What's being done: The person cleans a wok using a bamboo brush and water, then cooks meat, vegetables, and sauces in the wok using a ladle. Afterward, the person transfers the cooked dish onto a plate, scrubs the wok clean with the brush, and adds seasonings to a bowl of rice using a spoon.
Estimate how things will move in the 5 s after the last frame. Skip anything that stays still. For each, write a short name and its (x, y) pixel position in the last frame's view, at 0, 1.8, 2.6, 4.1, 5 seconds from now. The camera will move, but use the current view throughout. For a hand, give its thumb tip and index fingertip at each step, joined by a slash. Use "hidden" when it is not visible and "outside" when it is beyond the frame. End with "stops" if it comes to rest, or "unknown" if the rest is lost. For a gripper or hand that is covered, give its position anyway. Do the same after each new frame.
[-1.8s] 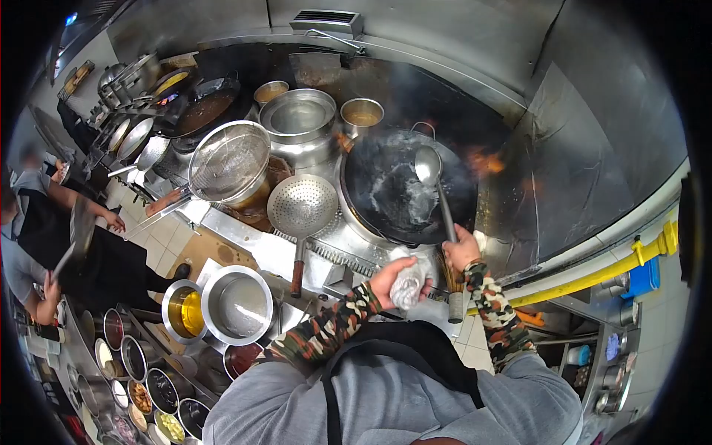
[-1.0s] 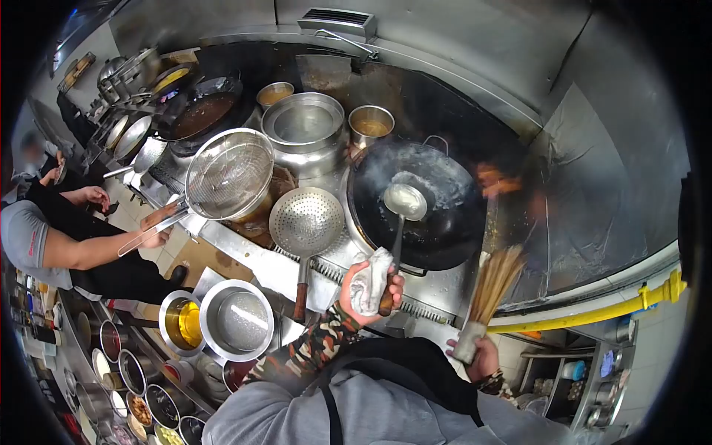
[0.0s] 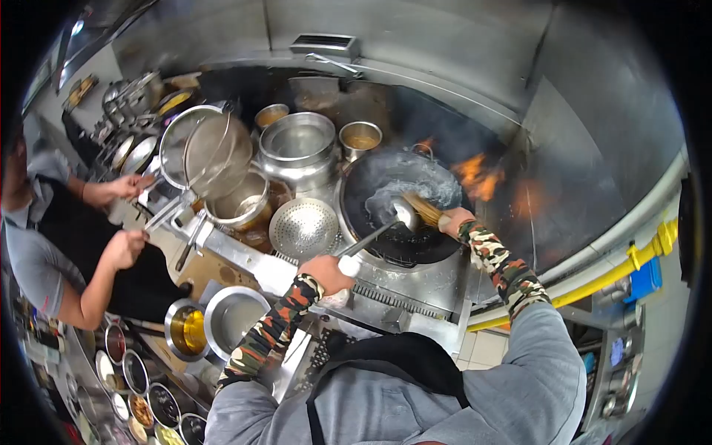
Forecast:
long steel ladle with wooden grip: (376, 234) (297, 236) stops
bamboo wok brush: (429, 214) (401, 198) (483, 229) (460, 126) (423, 212)
white cloth: (343, 278) (394, 276) (327, 269) (378, 266) (387, 267)
black wok: (405, 206) (407, 209) (387, 219) (404, 210) (405, 208)
left hand: (349, 280)/(335, 270) (392, 263)/(396, 267) (331, 252)/(327, 256) (379, 254)/(373, 264) (388, 251)/(390, 261)
right hand: (442, 225)/(444, 218) (414, 212)/(413, 205) (495, 247)/(497, 236) (464, 148)/(477, 136) (434, 223)/(438, 215)

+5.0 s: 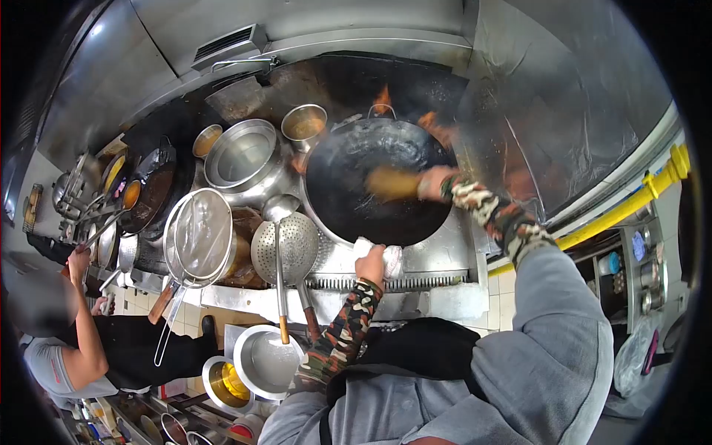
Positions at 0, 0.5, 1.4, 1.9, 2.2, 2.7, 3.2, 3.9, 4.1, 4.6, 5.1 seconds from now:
long steel ladle with wooden grip: (279, 261) (279, 269) (355, 262) (304, 379) (252, 389) (249, 397) (253, 396) (334, 337) (418, 255) (422, 199) (420, 201)
bamboo wok brush: (400, 184) (464, 245) (459, 274) stops
white cloth: (384, 258) (278, 341) (431, 373) outside outside outside outside (331, 373) (297, 375) (315, 305) (318, 313)
left hand: (379, 242)/(385, 249) (264, 328)/(269, 324) (437, 382)/(437, 353) outside outside outside outside (318, 376)/(328, 361) (283, 379)/(291, 361) (328, 303)/(306, 298) (385, 433)/(373, 422)
right hand: (416, 192)/(417, 180) (455, 284)/(471, 263) (396, 331)/(377, 330) (351, 413)/(344, 408) (273, 411)/(268, 402) (263, 418)/(265, 416) (268, 416)/(272, 415) (383, 365)/(360, 373) (467, 293)/(449, 291) (461, 242)/(453, 217) (410, 262)/(403, 239)

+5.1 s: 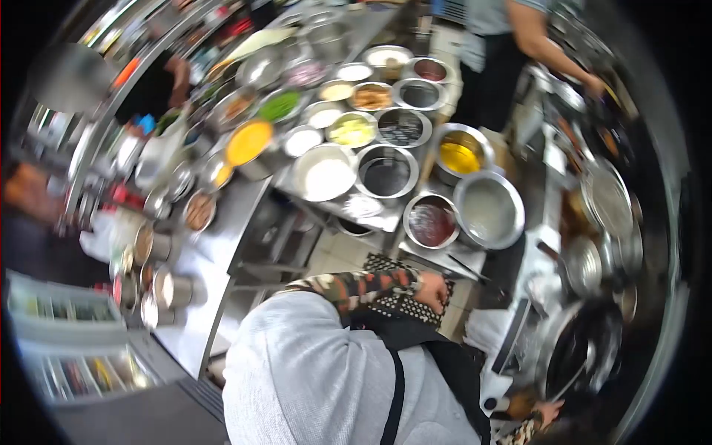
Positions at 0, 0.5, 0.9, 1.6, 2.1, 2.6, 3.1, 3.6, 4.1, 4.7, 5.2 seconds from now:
long steel ladle with wooden grip: (571, 383) hidden hidden (570, 401) (553, 421) (578, 401) (517, 266) (489, 242) (580, 312) (595, 380) (520, 268)
small steel meat bowl: (200, 210) (200, 210) (203, 210) (489, 297) (594, 351) (619, 319) (458, 254) (423, 215) (484, 255) (483, 297) (393, 203)
portion of sliced meat: (200, 210) (200, 210) (204, 210) (483, 293) (588, 359) (585, 351) stops
left hand: (436, 310)/(444, 301) (215, 215)/(228, 218) (210, 218)/(218, 219) (464, 294)/(470, 286) (595, 340)/(603, 334) (612, 314)/(618, 298) (434, 251)/(440, 251) (398, 220)/(403, 208) (456, 249)/(464, 242) (454, 287)/(463, 276) (359, 209)/(366, 199)
right hand: (554, 368)/(567, 365) (501, 282)/(510, 278) (514, 296)/(518, 295) (545, 411)/(545, 409) (515, 437)/(524, 436) (546, 416)/(554, 416) (503, 305)/(509, 291) (482, 259)/(482, 261) (575, 353)/(569, 339) (569, 399)/(581, 392) (531, 329)/(521, 309)

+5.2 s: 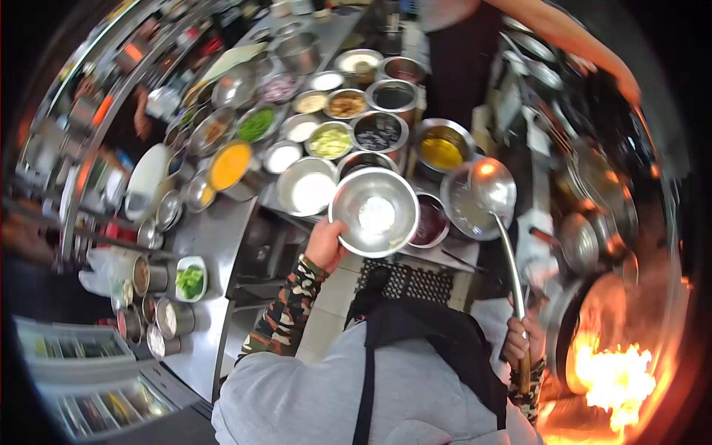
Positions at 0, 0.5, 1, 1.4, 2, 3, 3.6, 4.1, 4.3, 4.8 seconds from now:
long steel ladle with wooden grip: (510, 258) (471, 180) (424, 87) (411, 78) (511, 149) (585, 359) (594, 359) (590, 361) (600, 362) (589, 354)
small steel meat bowl: (374, 212) (166, 213) (165, 203) stops
left hand: (342, 221)/(348, 210) (177, 215)/(172, 218) (170, 185)/(166, 189) (186, 168)/(180, 167) (310, 135)/(309, 127) (567, 357)/(575, 353) (565, 353)/(561, 343) stops
right hand: (528, 317)/(516, 298) (490, 223)/(480, 210) (434, 111)/(434, 110) (418, 92)/(419, 96) (529, 179)/(512, 171) (565, 396)/(581, 379) (569, 389)/(582, 381) (574, 374)/(579, 372) (584, 369)/(590, 369) (567, 379)/(579, 370)

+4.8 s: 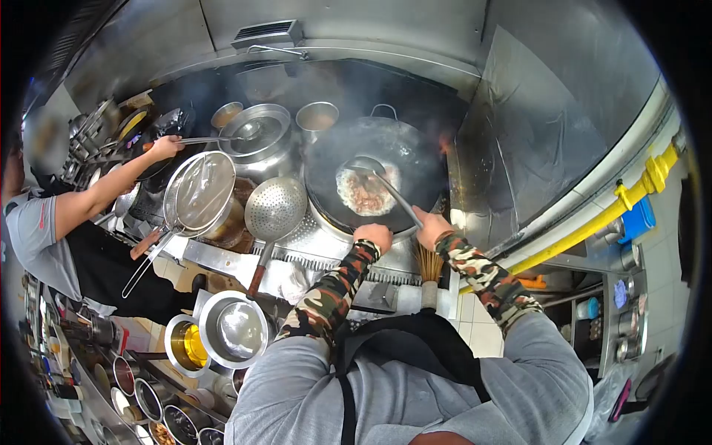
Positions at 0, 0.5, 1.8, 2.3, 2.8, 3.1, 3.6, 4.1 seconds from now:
long steel ladle with wooden grip: (397, 197) (401, 212) (422, 211) (417, 219) (185, 422) (169, 424) (164, 433) (168, 425)
portion of sliced meat: (367, 191) (378, 184) (379, 200) (362, 195) stops
left hand: (393, 232)/(381, 238) (391, 232)/(379, 237) (397, 231)/(383, 237) (368, 361)/(357, 352) outside outside outside outside
right hand: (425, 228)/(416, 208) (441, 240)/(426, 218) (457, 242)/(446, 221) (439, 259)/(429, 235) (230, 437)/(214, 420) (194, 437)/(179, 419) outside/(178, 431) (190, 430)/(187, 430)

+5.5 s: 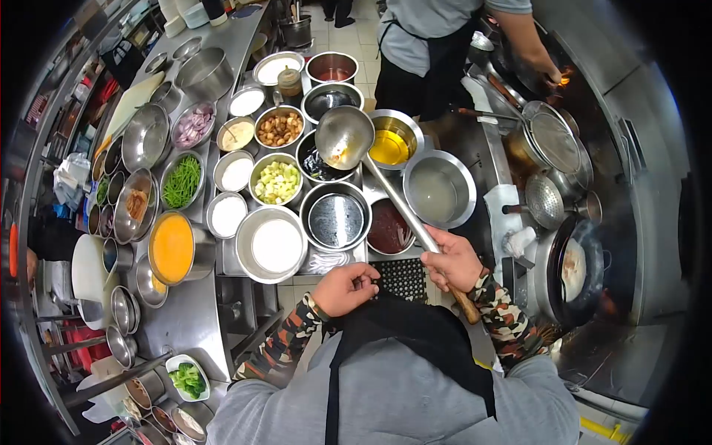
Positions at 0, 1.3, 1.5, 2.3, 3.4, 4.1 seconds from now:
long steel ladle with wooden grip: (395, 202) (375, 195) (381, 193) (397, 199) (534, 273) (544, 287)
left hand: (374, 288)/(376, 278) (347, 254)/(349, 244) (344, 250)/(347, 240) (321, 157)/(315, 156) (347, 190)/(348, 187) (356, 266)/(355, 264)
right hand: (427, 257)/(417, 227) (411, 248)/(401, 221) (423, 243)/(409, 221) (434, 269)/(422, 235) (521, 304)/(525, 290) (526, 305)/(528, 297)

